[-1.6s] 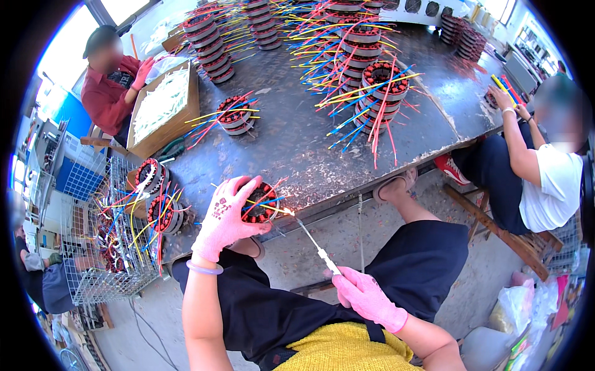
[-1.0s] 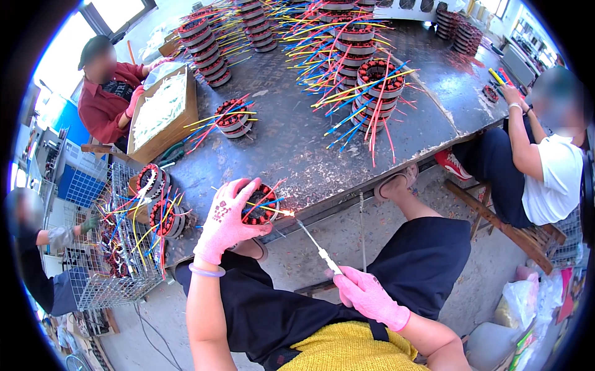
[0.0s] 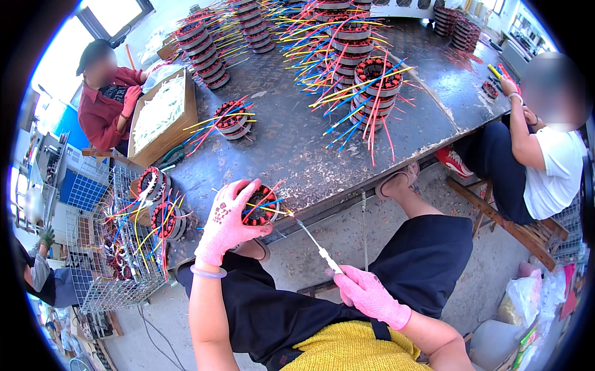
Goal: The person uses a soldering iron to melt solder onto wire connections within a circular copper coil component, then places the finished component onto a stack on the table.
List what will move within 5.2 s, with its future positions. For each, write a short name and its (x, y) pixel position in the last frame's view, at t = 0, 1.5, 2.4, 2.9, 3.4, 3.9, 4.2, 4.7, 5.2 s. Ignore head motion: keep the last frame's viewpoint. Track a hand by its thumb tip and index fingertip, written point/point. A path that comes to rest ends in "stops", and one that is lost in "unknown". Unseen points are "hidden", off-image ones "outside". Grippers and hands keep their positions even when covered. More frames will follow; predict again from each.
copper coil stator with coloured wires: hidden (257, 206) (239, 190) (239, 191) (240, 191) (241, 191) (241, 191) (254, 207) (255, 207)
right hand: (337, 277)/(327, 275) (336, 276)/(328, 274) (345, 280)/(331, 279) (341, 279)/(323, 280) (337, 279)/(321, 279) (337, 278)/(319, 278) (340, 277)/(323, 278) (349, 274)/(335, 270) (339, 272)/(329, 269)

